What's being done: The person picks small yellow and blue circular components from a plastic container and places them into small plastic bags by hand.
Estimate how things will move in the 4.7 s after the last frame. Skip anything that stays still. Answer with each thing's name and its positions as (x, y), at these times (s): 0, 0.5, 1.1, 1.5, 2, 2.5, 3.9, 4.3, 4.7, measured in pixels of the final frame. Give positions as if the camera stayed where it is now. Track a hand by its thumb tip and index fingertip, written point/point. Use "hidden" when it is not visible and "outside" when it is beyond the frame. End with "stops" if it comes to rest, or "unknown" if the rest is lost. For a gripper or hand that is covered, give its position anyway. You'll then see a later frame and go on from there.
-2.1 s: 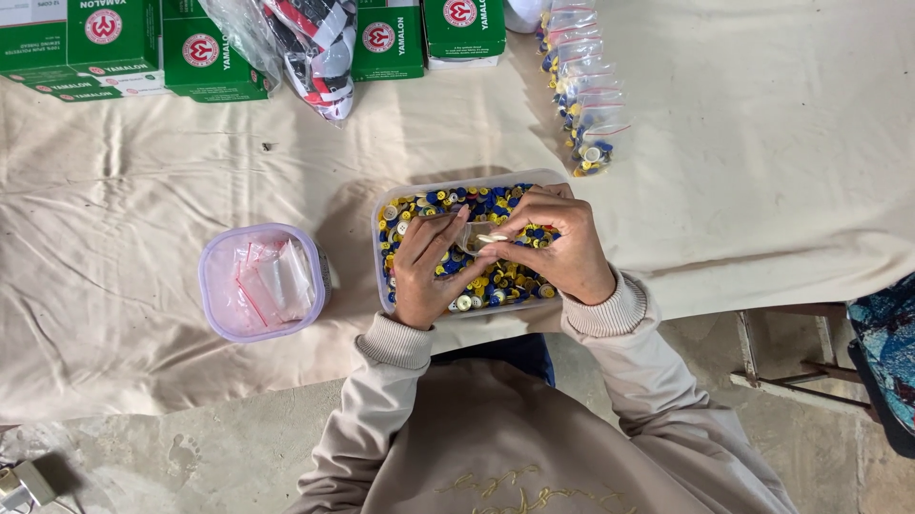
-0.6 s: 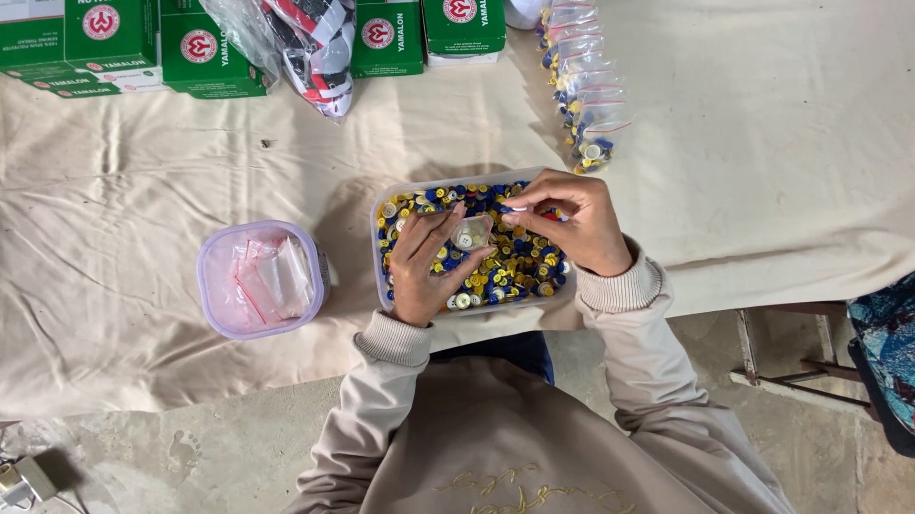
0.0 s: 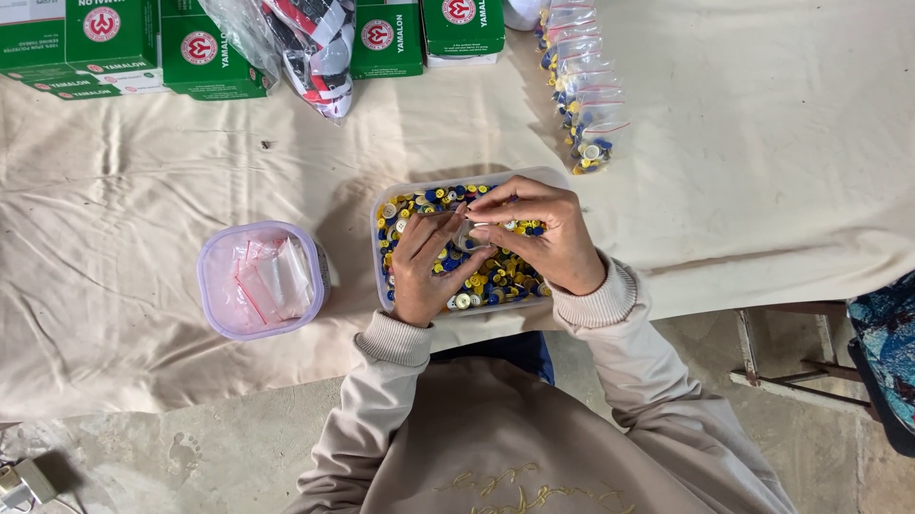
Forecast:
pinch of yellow and blue buttons: hidden hidden hidden hidden hidden hidden hidden (515, 213) (488, 224)
right hand: (472, 229)/(468, 214) (505, 199)/(497, 180) (490, 232)/(491, 227) (489, 228)/(488, 225) (495, 228)/(493, 212) (486, 229)/(482, 218) (500, 225)/(497, 218) (513, 223)/(513, 206) (489, 232)/(490, 216)

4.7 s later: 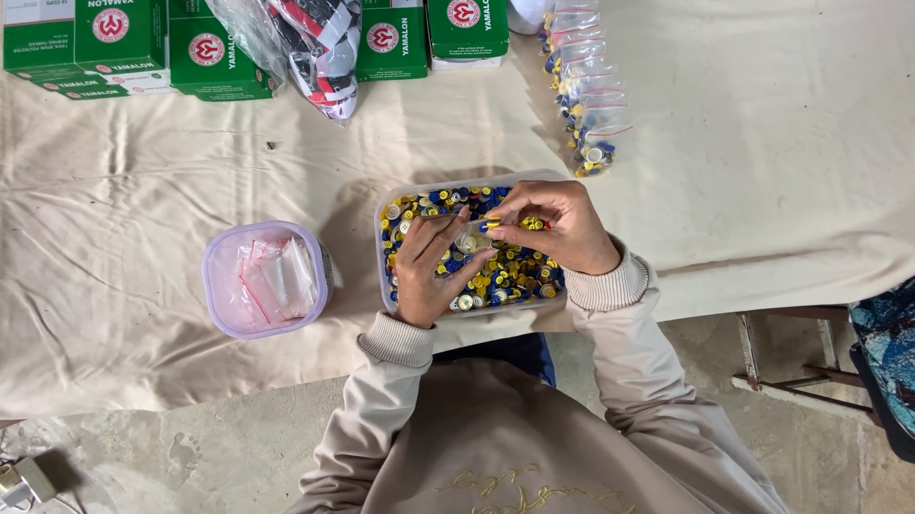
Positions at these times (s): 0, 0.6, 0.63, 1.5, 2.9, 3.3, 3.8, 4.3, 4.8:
small yellow button: hidden hidden hidden hidden (513, 214) (485, 230) hidden hidden hidden
right hand: (492, 232)/(492, 216) (487, 236)/(489, 225) (486, 237)/(488, 225) (486, 232)/(475, 222) (508, 222)/(504, 204) (485, 234)/(477, 222) (479, 237)/(482, 225) (520, 216)/(513, 208) (515, 220)/(510, 213)

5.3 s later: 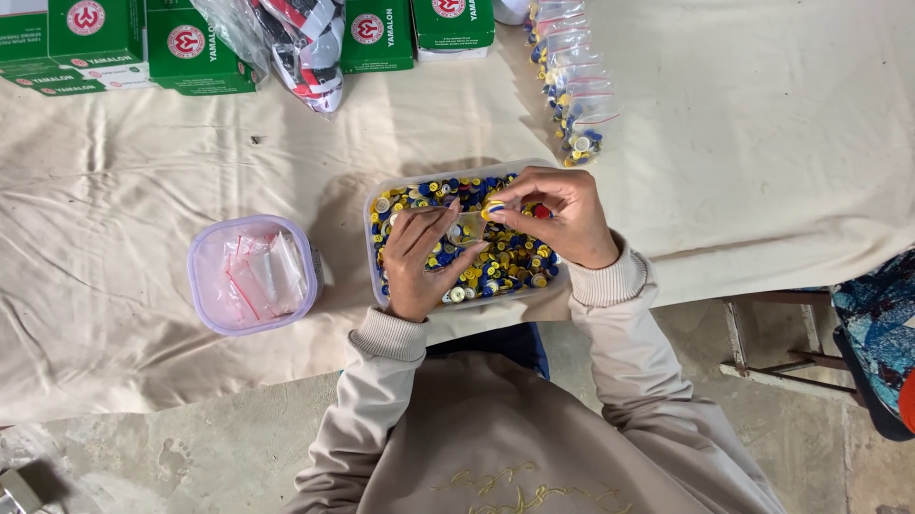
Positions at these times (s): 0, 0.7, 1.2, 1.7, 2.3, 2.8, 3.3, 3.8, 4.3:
white button: hidden hidden hidden hidden (493, 221) (475, 217) (467, 220) (461, 222) (461, 225)
left hand: (480, 237)/(460, 206) (482, 236)/(460, 205) (481, 234)/(459, 199) (479, 236)/(458, 201) (480, 235)/(458, 203) (481, 236)/(458, 204) (473, 231)/(455, 201) (476, 233)/(445, 188) (481, 237)/(446, 191)
right hand: (491, 217)/(491, 198) (483, 217)/(471, 198) (511, 218)/(505, 201) (504, 214)/(507, 213) (484, 228)/(481, 221) (469, 220)/(464, 216) (469, 218)/(466, 203) (498, 221)/(495, 206) (499, 214)/(496, 208)

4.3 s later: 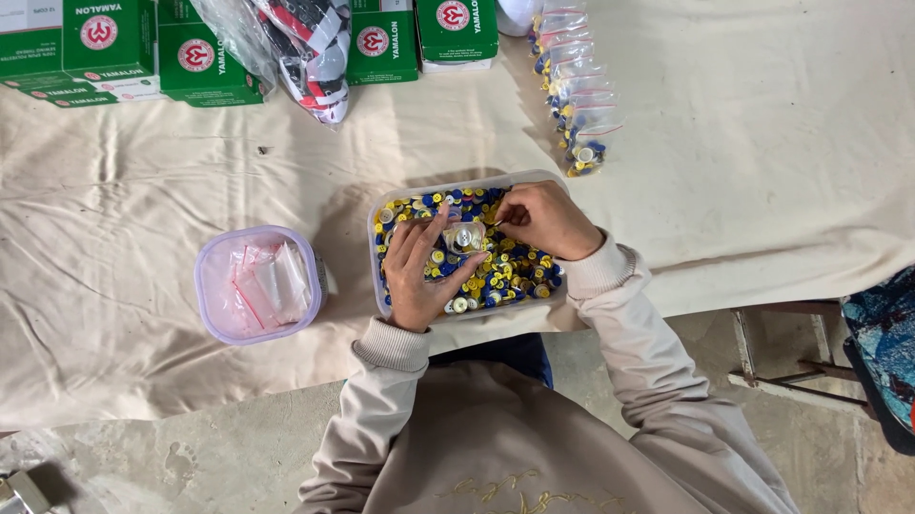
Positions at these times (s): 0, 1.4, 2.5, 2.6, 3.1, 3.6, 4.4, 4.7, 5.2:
right hand: (502, 224)/(499, 219) (547, 219)/(536, 219) (477, 229)/(481, 227) (468, 228)/(469, 226) (528, 219)/(524, 218) (509, 215)/(507, 217) (514, 216)/(511, 202) (512, 223)/(512, 217) (491, 230)/(488, 220)

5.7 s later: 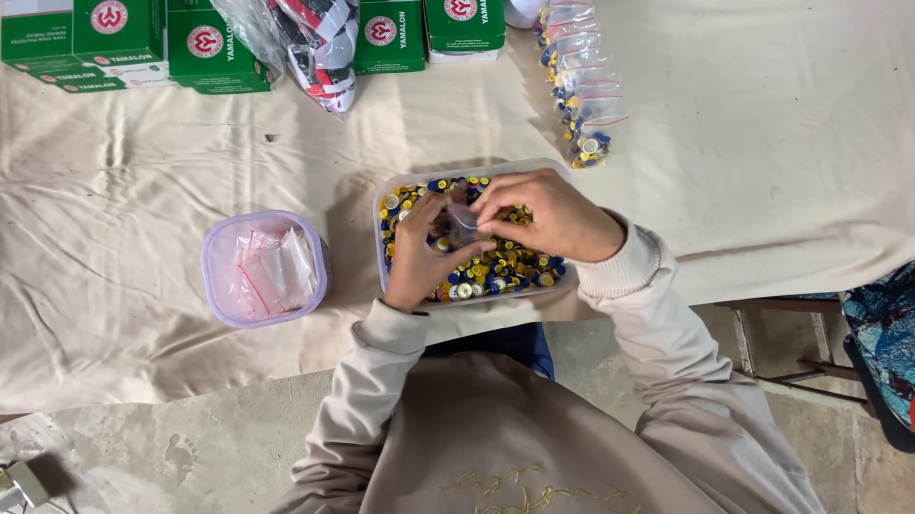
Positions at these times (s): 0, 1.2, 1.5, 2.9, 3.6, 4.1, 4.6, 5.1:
small clear zip bag of buttons: (462, 223) (451, 208) (459, 215) (536, 183) (607, 152) (598, 162) stops
red button: hidden (441, 213) (457, 219) (534, 185) hidden hidden (601, 159) (598, 157)
left hand: (490, 238)/(469, 197) (455, 212)/(461, 174) (481, 217)/(466, 176) (502, 227)/(456, 168) (248, 270)/(240, 252) (254, 268)/(216, 265) (242, 282)/(237, 281) (225, 281)/(206, 284)
right hand: (480, 227)/(480, 225) (526, 213)/(528, 206) (519, 213)/(522, 214) (558, 178)/(558, 168) (623, 137)/(625, 139) (611, 155)/(619, 155) (612, 159)/(623, 157) (654, 164)/(661, 162)

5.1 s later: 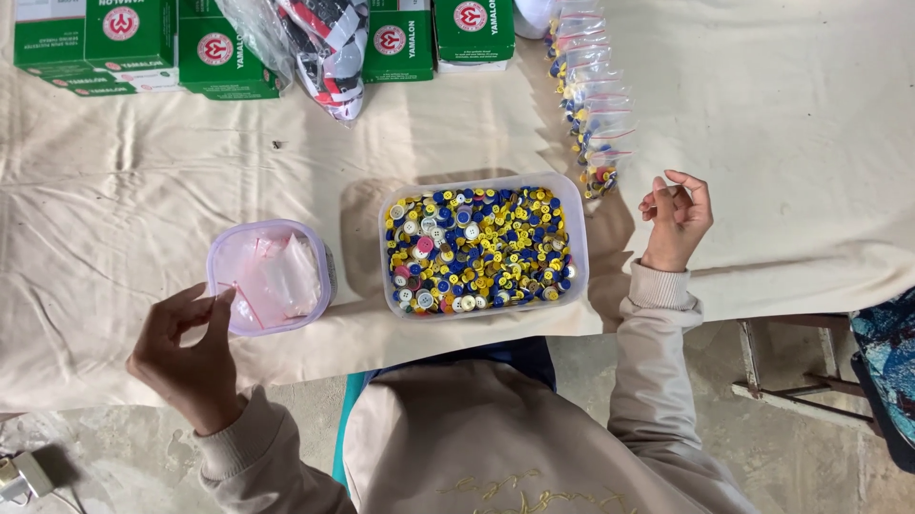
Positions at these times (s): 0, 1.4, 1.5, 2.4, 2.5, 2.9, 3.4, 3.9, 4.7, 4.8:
empty clear zip bag: (260, 294) (510, 223) (503, 223) (482, 234) (480, 227) (460, 225) (487, 237) (486, 237) (474, 231) (468, 227)
left hand: (226, 291)/(207, 293) (300, 248)/(292, 248) (363, 257)/(360, 253) (467, 255)/(463, 264) (467, 251)/(462, 266) (483, 256)/(477, 275) (431, 228)/(433, 203) (444, 247)/(420, 222) (500, 235)/(490, 219) (495, 235)/(480, 212)
right hand: (660, 180)/(667, 178) (512, 225)/(528, 223) (506, 227)/(522, 229) (481, 245)/(501, 244) (485, 240)/(496, 243) (493, 231)/(474, 230) (512, 242)/(519, 233) (507, 246)/(513, 228) (520, 235)/(517, 220) (526, 236)/(520, 223)

